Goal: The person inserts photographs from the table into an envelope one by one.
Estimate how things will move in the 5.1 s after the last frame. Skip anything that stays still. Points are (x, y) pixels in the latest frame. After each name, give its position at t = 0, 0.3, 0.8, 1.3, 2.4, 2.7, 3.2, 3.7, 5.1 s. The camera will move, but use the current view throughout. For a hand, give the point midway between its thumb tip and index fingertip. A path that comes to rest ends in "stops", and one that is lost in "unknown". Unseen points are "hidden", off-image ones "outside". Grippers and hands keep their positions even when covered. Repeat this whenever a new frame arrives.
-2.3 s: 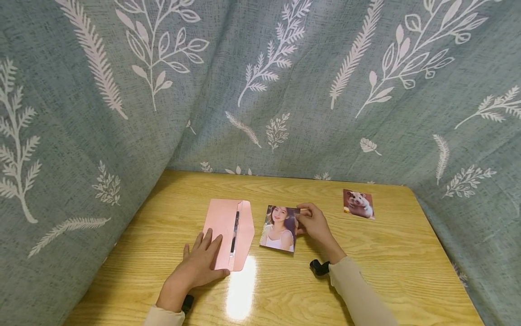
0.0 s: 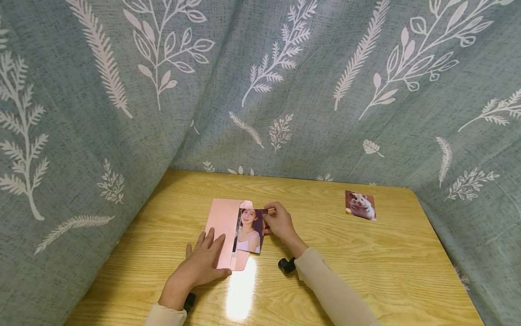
right hand: (257, 211) (254, 211) (248, 212) (243, 213) (248, 222) (246, 226) (243, 224) (241, 223) (250, 220)

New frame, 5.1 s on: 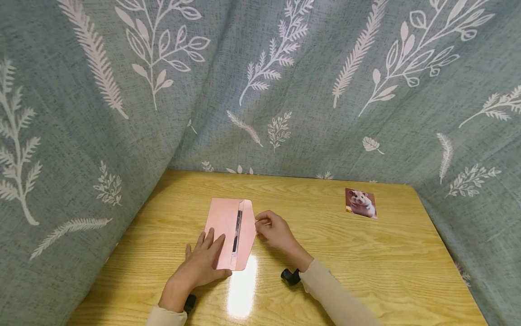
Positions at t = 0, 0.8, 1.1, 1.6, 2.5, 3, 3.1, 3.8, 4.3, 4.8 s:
photo of a white hamster: (361, 203) (361, 203) (361, 203) (359, 202) (354, 206) (334, 209) (328, 210) (289, 218) (267, 219) (256, 223)
right hand: (250, 220) (323, 196) (347, 190) (361, 194) (361, 193) (342, 198) (336, 199) (295, 203) (274, 205) (263, 208)

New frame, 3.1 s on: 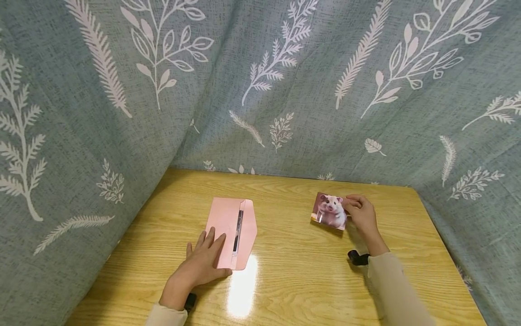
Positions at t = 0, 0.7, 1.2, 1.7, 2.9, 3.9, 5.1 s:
photo of a white hamster: (330, 211) (290, 218) (269, 219) (257, 223) (244, 232) stops
right hand: (338, 200) (296, 204) (275, 205) (264, 209) (241, 216) (248, 225) (237, 224)

